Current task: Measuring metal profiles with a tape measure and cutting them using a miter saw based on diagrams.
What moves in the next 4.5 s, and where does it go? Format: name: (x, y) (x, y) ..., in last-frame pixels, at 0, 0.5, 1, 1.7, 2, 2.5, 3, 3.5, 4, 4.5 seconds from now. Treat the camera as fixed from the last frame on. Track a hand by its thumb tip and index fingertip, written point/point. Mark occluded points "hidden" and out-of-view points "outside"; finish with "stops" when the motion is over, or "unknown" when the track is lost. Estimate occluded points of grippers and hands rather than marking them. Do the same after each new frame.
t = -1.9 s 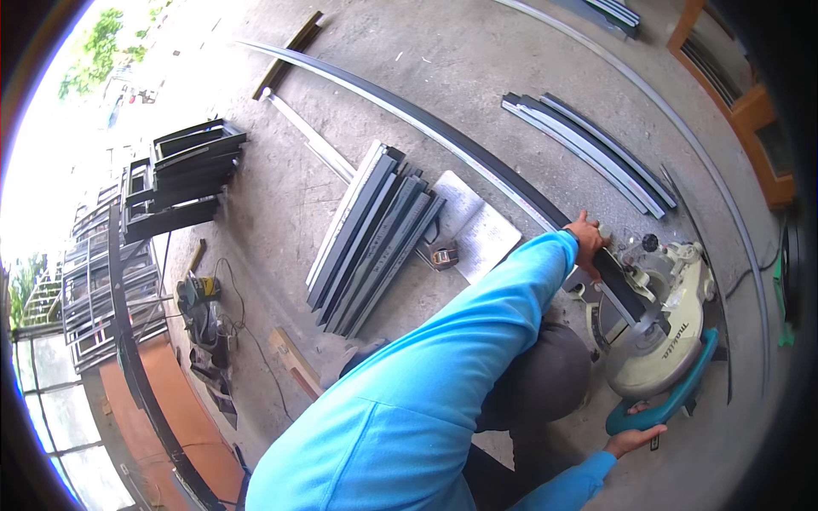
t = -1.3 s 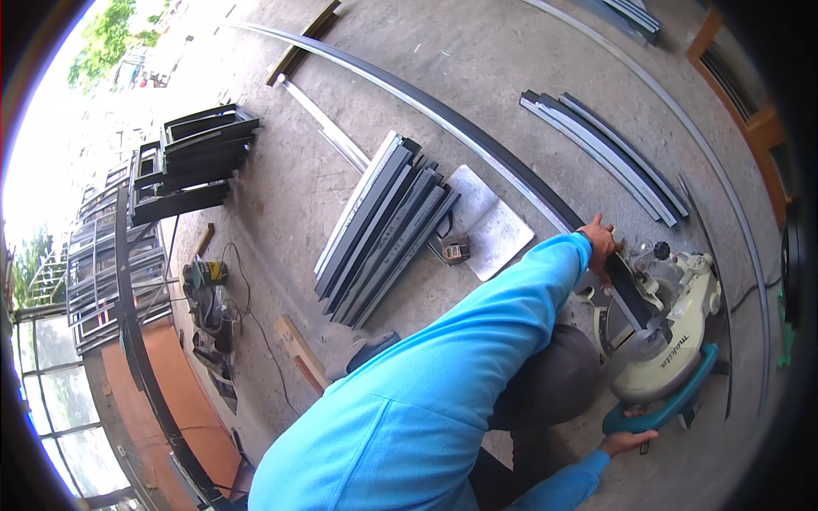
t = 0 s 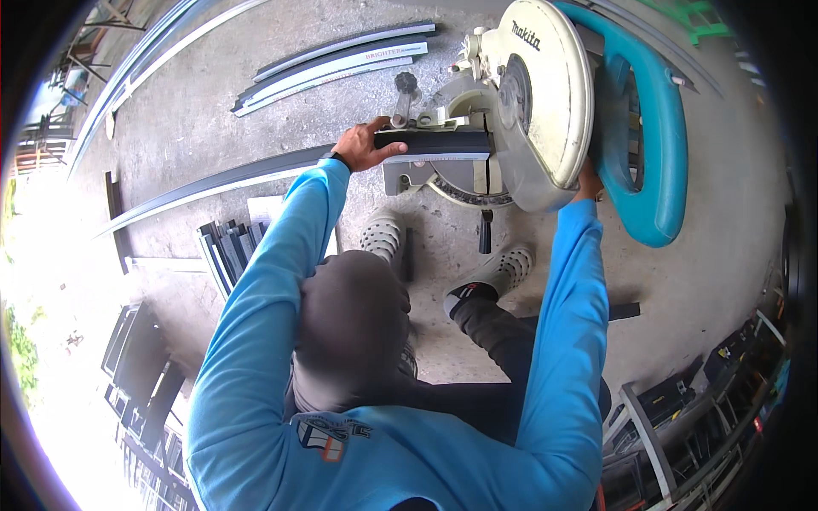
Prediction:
long dark metal profile: (268, 169) (285, 166) (250, 193) (292, 186) (272, 193) (321, 182) stops
short dark metal profile piece: hidden (665, 356) (581, 326) (559, 340) stops
tape measure with yellow blade: hidden hidden hidden hidden hidden (293, 257) (340, 240) (332, 223) (331, 216) (287, 193)
black marker pen: (689, 287) (658, 334) (551, 329) (644, 349) (681, 369) (661, 382) (429, 225) (471, 231) (466, 228) (642, 205)
left hand: (407, 151)/(387, 124) (394, 141)/(364, 115) (359, 155)/(349, 136) (413, 192)/(393, 160) (344, 198)/(335, 164) (318, 267)/(311, 240) (349, 197)/(363, 189) (354, 222)/(352, 189) (344, 216)/(339, 184) (298, 188)/(298, 184)
right hand: (595, 171)/(585, 173) (654, 329)/(657, 340) (547, 323)/(552, 334) (645, 343)/(639, 340) (681, 355)/(678, 349) (658, 353)/(640, 341) (405, 228)/(416, 213) (438, 231)/(456, 219) (442, 234)/(455, 222) (632, 188)/(643, 203)

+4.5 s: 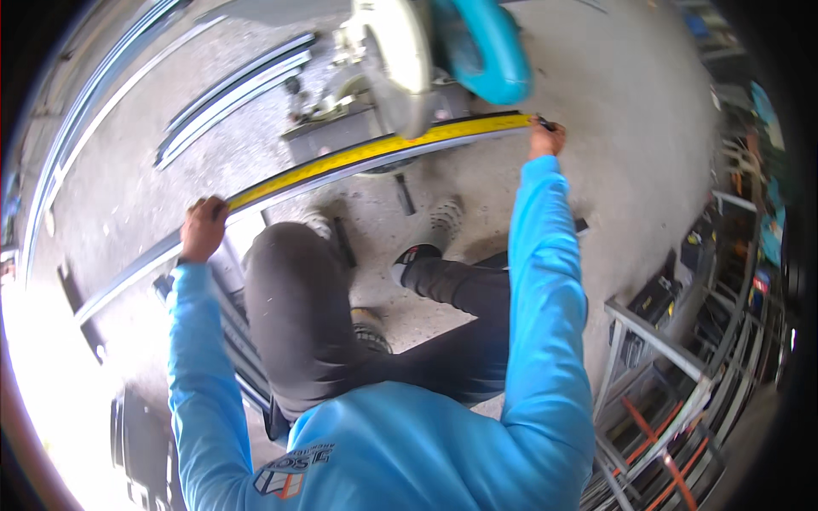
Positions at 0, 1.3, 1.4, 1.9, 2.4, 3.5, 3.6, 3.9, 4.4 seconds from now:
tape measure with yellow blade: (215, 210) (232, 204) stops
black marker pen: (546, 124) (532, 136) (512, 166) (331, 199) (328, 195) stops
left hand: (226, 209)/(225, 206) (246, 200)/(246, 199) stops
right hand: (530, 112)/(547, 123) (525, 123)/(525, 129) (508, 150)/(502, 152) (313, 193)/(314, 182) stops

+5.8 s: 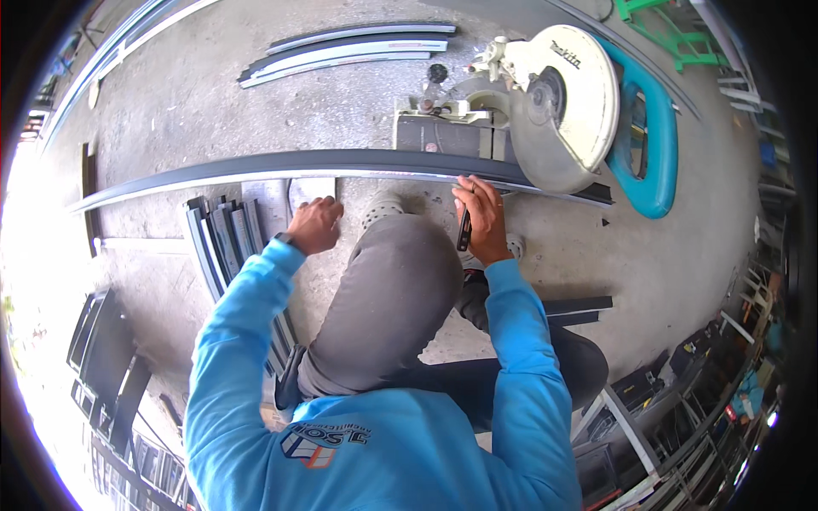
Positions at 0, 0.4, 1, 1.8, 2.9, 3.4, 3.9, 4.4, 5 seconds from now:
long dark metal profile: (326, 162) (320, 144) (318, 136) (323, 136) (324, 134) (323, 134) (321, 134) (324, 135) (313, 134)
cream and teal Makita miter saw: (566, 107) (566, 107) (567, 109) (547, 137) (542, 140) (541, 139) (545, 135) (539, 140) (544, 149)
black marker pen: (464, 230) (555, 309) (682, 119) (640, 220) (626, 225) (623, 228) (636, 218) (619, 230) (592, 233)
left hand: (331, 224)/(332, 209) (365, 157)/(344, 137) (419, 144)/(406, 114) (422, 147)/(406, 112) (424, 147)/(409, 110) (424, 147)/(409, 112) (423, 147)/(410, 112) (425, 147)/(409, 111) (418, 146)/(403, 109)
right hand: (462, 204)/(458, 192) (556, 258)/(559, 245) (659, 88)/(664, 110) (643, 190)/(601, 177) (630, 200)/(590, 200) (627, 203)/(588, 201) (638, 192)/(595, 196) (621, 204)/(587, 199) (599, 207)/(575, 205)

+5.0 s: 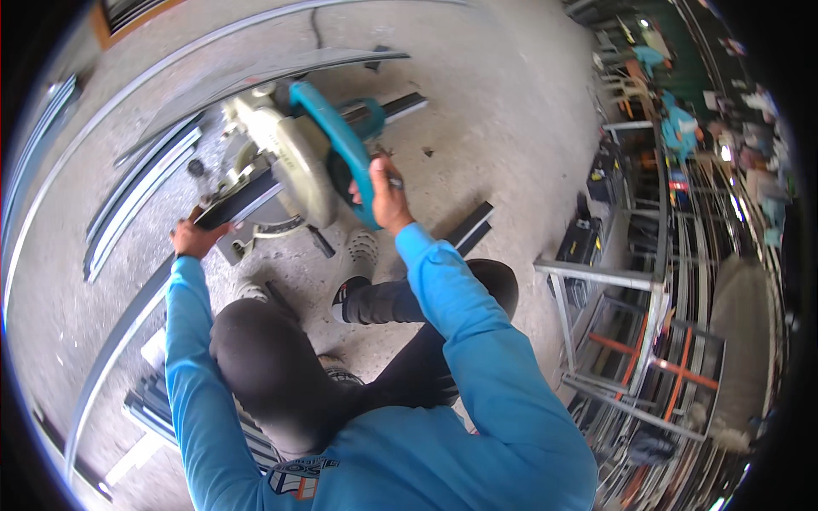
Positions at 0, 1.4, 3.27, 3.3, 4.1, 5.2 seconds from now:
long dark metal profile: (156, 284) (151, 290) (127, 325) (125, 330) (132, 345) (130, 344)
cream and teal Makita miter saw: (300, 160) (299, 159) (290, 121) stops
short dark metal profile piece: (390, 111) (390, 111) (476, 245) stops
black marker pen: (394, 184) (388, 188) (464, 271) (465, 271) (542, 380) (580, 401)
left hand: (230, 229)/(201, 208) (226, 230)/(197, 210) (196, 256)/(173, 243) (193, 265)/(168, 253) (168, 301)/(159, 289) (165, 316)/(152, 290)
right hand: (379, 162)/(364, 175) (371, 159)/(358, 172) (454, 264)/(462, 258) (469, 261)/(472, 257) (549, 422)/(523, 447) (536, 439)/(543, 462)

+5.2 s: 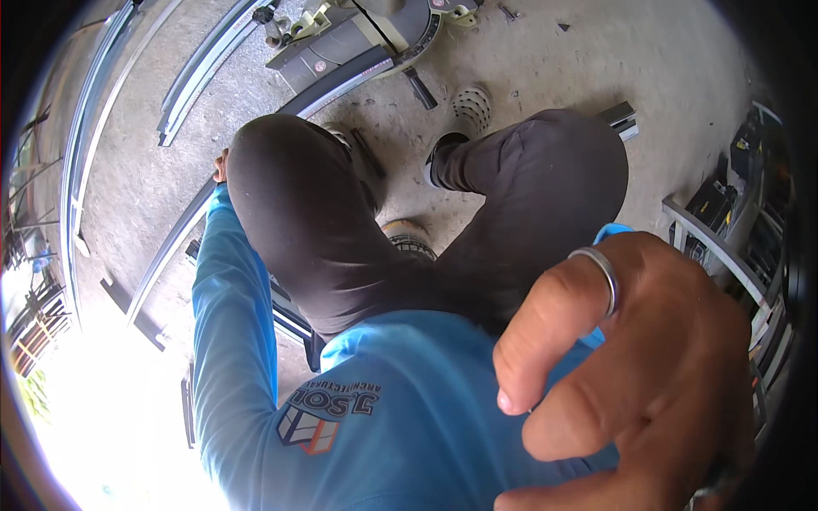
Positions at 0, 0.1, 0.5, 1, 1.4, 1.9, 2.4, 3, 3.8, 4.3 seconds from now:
long dark metal profile: (204, 198) (203, 197) (196, 206) (232, 144) (225, 160) (252, 130) stops
tape measure with yellow blade: hidden hidden hidden hidden hidden (284, 204) (284, 122) (201, 203) (245, 153) (243, 148)
black marker pen: (709, 492) (706, 492) (611, 465) (445, 256) (464, 167) (448, 146) (326, 113) (552, 21) (555, 15) (556, 11)
left hand: (243, 167)/(232, 144) (243, 167)/(233, 142) (231, 171)/(223, 154) (295, 103)/(271, 92) (275, 124)/(248, 109) (299, 208)/(280, 194) (301, 132)/(293, 118) (220, 198)/(213, 199) (254, 142)/(252, 142) (255, 136)/(255, 138)
right hand: (580, 504)/outside (584, 495)/outside (528, 471)/outside (397, 236)/(344, 173) (415, 150)/(404, 122) (434, 140)/(429, 123) (314, 128)/(315, 116) (526, 10)/(541, 16) outside/(540, 5) (543, 3)/(542, 9)

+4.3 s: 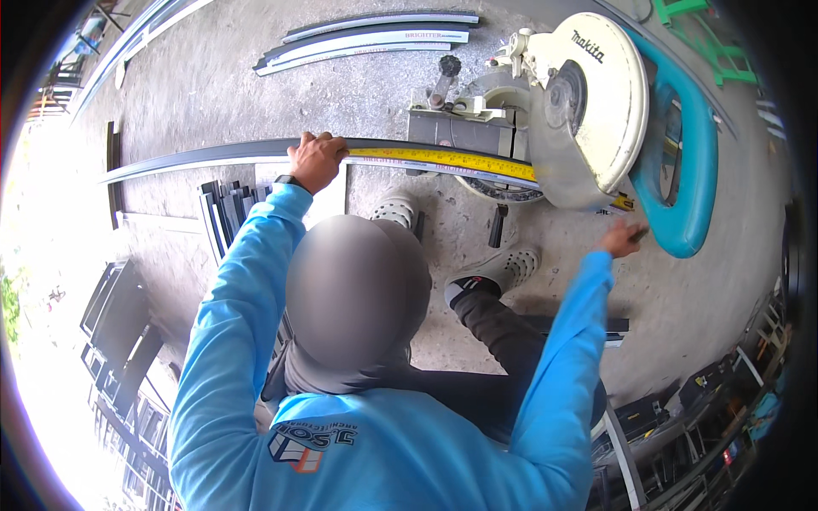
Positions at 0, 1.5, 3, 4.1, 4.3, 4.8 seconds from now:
long dark metal profile: (348, 151) (348, 151) (348, 151) (340, 143) (343, 131) (339, 127)
tape measure with yellow blade: (327, 152) (330, 149) (328, 148) (299, 228) (299, 228) hidden
black marker pen: (638, 234) (441, 199) (453, 204) (463, 188) (486, 242) (751, 164)
left hand: (346, 152)/(343, 152) (345, 150)/(344, 150) (344, 149)/(344, 147) (338, 168)/(330, 141) (360, 143)/(352, 118) (427, 140)/(422, 102)
right hand: (635, 222)/(629, 222) (431, 185)/(437, 173) (445, 183)/(447, 169) (463, 179)/(461, 158) (483, 210)/(486, 195) (735, 115)/(750, 134)

